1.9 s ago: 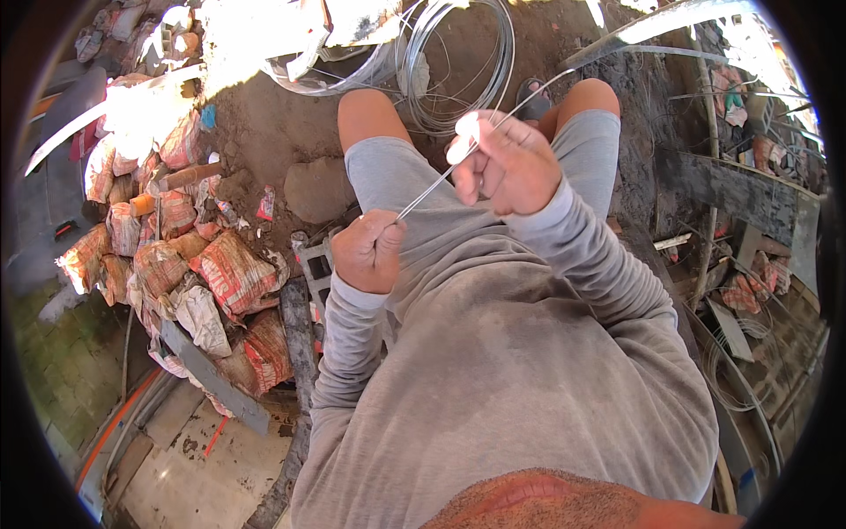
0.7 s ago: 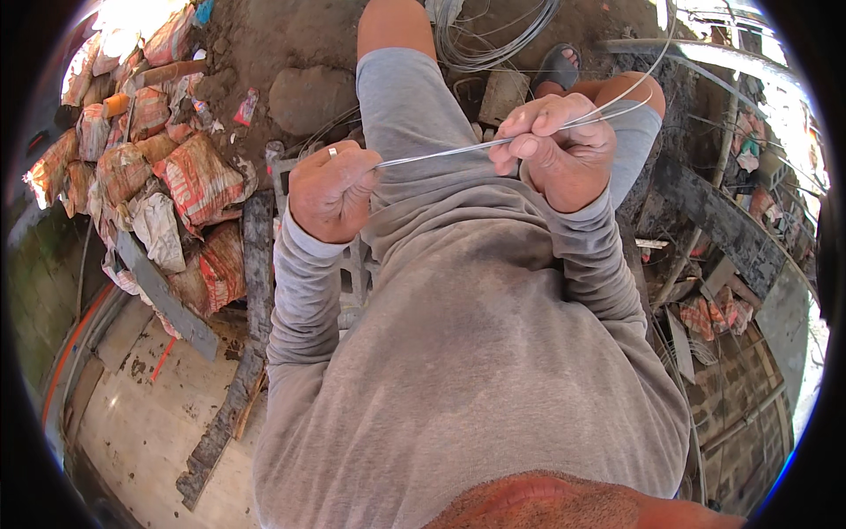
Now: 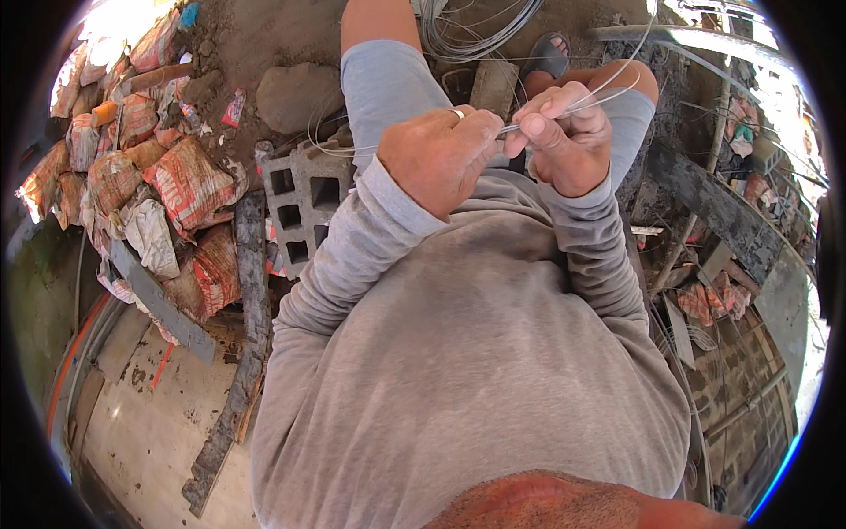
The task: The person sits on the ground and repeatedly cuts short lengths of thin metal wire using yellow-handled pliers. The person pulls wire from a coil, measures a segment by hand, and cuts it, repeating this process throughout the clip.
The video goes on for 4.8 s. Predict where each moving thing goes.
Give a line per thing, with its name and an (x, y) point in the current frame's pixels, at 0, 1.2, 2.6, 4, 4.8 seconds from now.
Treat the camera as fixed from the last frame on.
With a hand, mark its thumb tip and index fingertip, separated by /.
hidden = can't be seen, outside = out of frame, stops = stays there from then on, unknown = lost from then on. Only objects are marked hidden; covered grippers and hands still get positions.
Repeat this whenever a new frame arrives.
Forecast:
yellow-handled pliers: hidden (572, 211) (572, 211) (553, 171) (549, 162)
doubled length of thin metal wire: (506, 130) (451, 73) (472, 130) (506, 126) (519, 113)
left hand: (484, 139)/(489, 128) (336, 93)/(353, 82) (449, 149)/(461, 157) (485, 138)/(506, 121) (484, 130)/(507, 110)
right hand: (535, 123)/(547, 115) (554, 73)/(555, 51) (515, 137)/(519, 108) (571, 215)/(552, 171) (570, 201)/(546, 172)

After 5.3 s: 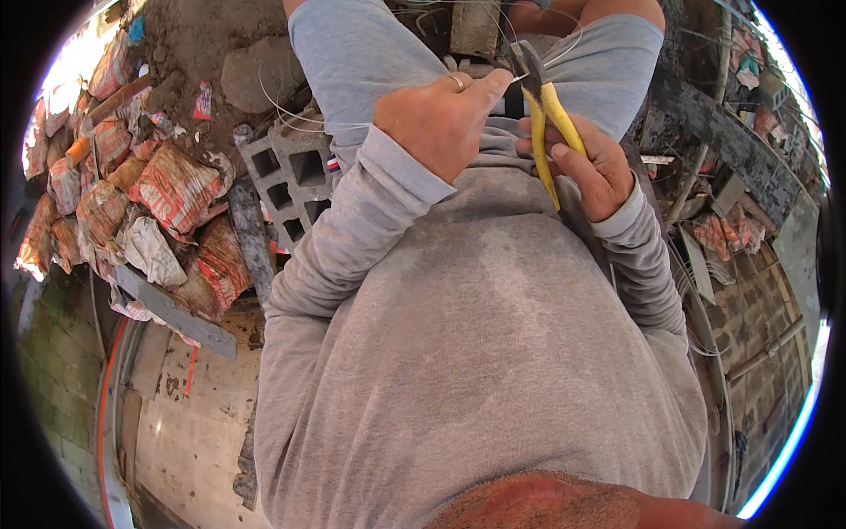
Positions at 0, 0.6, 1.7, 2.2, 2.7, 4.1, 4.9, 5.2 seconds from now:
yellow-handled pliers: (543, 108) (543, 117) (606, 127) (584, 163) stops
doubled length of thin metal wire: (513, 81) (523, 92) (38, 211) hidden hidden outside (646, 36) (619, 59)
left hand: (478, 101)/(504, 73) (489, 112)/(513, 86) (49, 216)/(40, 200) unknown
right hand: (565, 148)/(539, 118) (536, 154)/(529, 148) (593, 155)/(602, 121) (583, 70)/(588, 30) unknown

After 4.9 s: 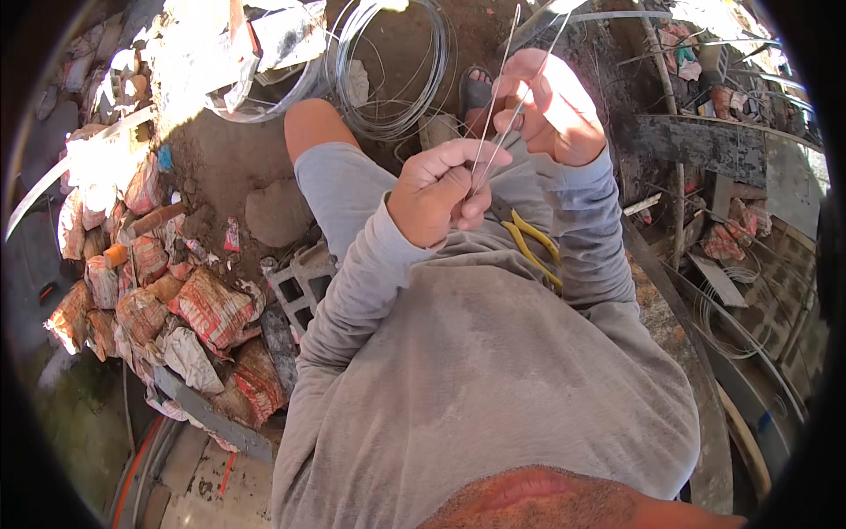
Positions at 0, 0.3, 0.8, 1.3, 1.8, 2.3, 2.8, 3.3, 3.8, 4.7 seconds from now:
doubled length of thin metal wire: (500, 116) (479, 148) (482, 157) (483, 154) (469, 160) (478, 153) (481, 156) (485, 182) (495, 192) (477, 105)
left hand: (472, 160)/(502, 157) (463, 172)/(500, 148) (465, 169)/(502, 143) (462, 166)/(497, 138) (447, 165)/(463, 188) (461, 189)/(447, 201) (449, 206)/(433, 209) (416, 255)/(405, 257) (418, 265)/(415, 261) (438, 176)/(449, 189)
right hand: (544, 79)/(513, 60) (512, 68)/(485, 57) (507, 59)/(478, 41) (514, 61)/(487, 49) (488, 109)/(466, 98) (487, 116)/(462, 107) (528, 105)/(497, 87) (507, 105)/(495, 103) (525, 119)/(515, 113) (469, 130)/(476, 117)

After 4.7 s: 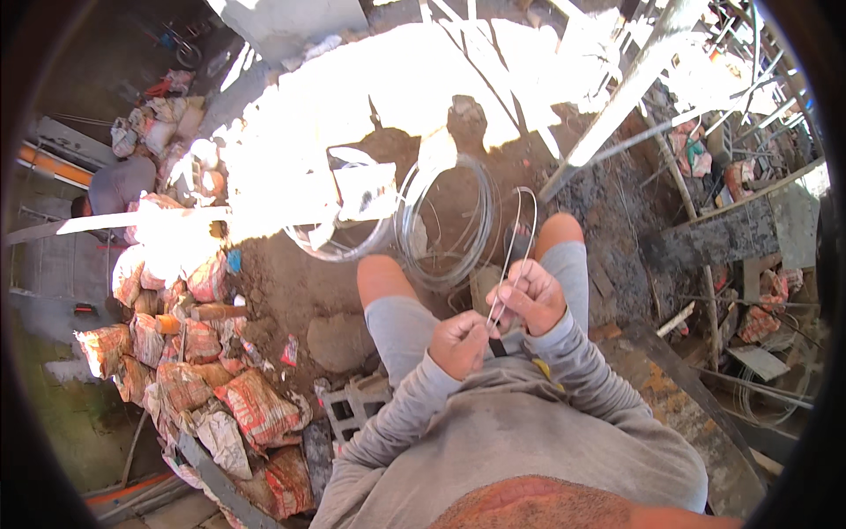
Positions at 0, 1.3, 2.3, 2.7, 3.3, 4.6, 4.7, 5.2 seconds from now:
doubled length of thin metal wire: (509, 271) (511, 291) (531, 322) (480, 311) (497, 316) (520, 336) (538, 357) (502, 339)
left hand: (481, 328)/(489, 337) (458, 345)/(465, 330) (432, 409)/(428, 411) (430, 368)/(430, 366) (429, 369)/(433, 363) (471, 397)/(479, 384) (475, 406)/(485, 395) (459, 363)/(464, 358)
right hand: (503, 292)/(508, 281) (511, 288)/(509, 275) (536, 195)/(529, 194) (538, 218)/(533, 217) (526, 257)/(513, 251) (536, 225)/(538, 216) (541, 216)/(539, 210) (527, 316)/(520, 303)

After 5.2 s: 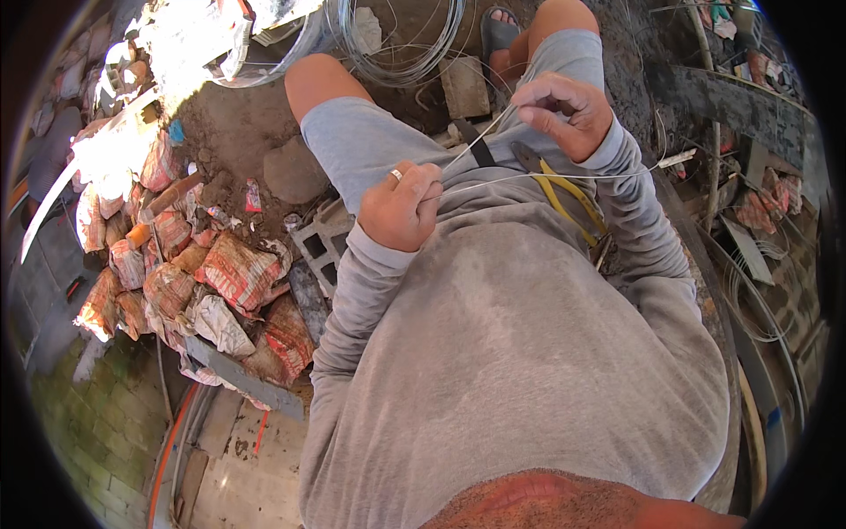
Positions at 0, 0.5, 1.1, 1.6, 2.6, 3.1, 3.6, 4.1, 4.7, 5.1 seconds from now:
doubled length of thin metal wire: (492, 145) (481, 140) (501, 145) (508, 145) (514, 121) (534, 122) (516, 104) (503, 119) (507, 122) (503, 131)
left hand: (431, 180)/(438, 172) (441, 190)/(430, 183) (452, 195)/(453, 190) (445, 200)/(455, 194) (494, 149)/(483, 146) (490, 136)/(482, 137) (478, 155)/(483, 140) (466, 152)/(468, 151) (476, 176)/(473, 171) (460, 186)/(458, 182)
right hand: (528, 117)/(516, 98) (548, 99)/(519, 97) (505, 131)/(511, 109) (533, 79)/(511, 82) (518, 123)/(505, 89) (544, 98)/(541, 88) (535, 74)/(520, 64) (520, 97)/(507, 75) (525, 95)/(516, 72) (529, 91)/(514, 73)

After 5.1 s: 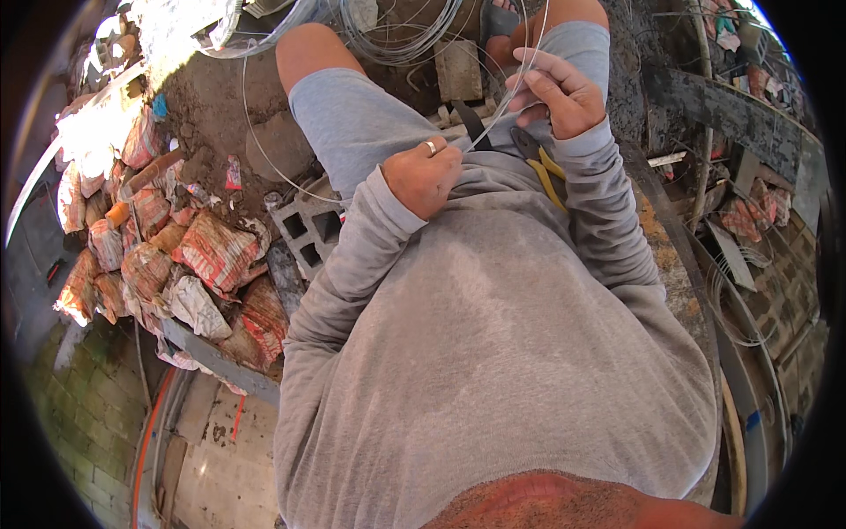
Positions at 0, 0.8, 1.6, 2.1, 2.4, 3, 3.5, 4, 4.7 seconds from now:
doubled length of thin metal wire: (501, 112) (506, 113) (510, 109) (514, 106) (511, 111) (518, 94) (510, 88) (514, 103) (550, 115)
left hand: (452, 167)/(451, 162) (448, 172)/(457, 164) (475, 144)/(466, 147) (479, 159)/(469, 153) (475, 165)/(468, 162) (501, 116)/(519, 141) (504, 134)/(491, 139) (489, 152)/(492, 156) (519, 171)/(538, 188)
right hand: (531, 74)/(517, 55) (534, 53)/(522, 51) (554, 50)/(538, 57) (548, 44)/(522, 46) (534, 57)/(516, 49) (517, 86)/(487, 59) (535, 55)/(510, 46) (519, 71)/(503, 71) (563, 145)/(549, 162)

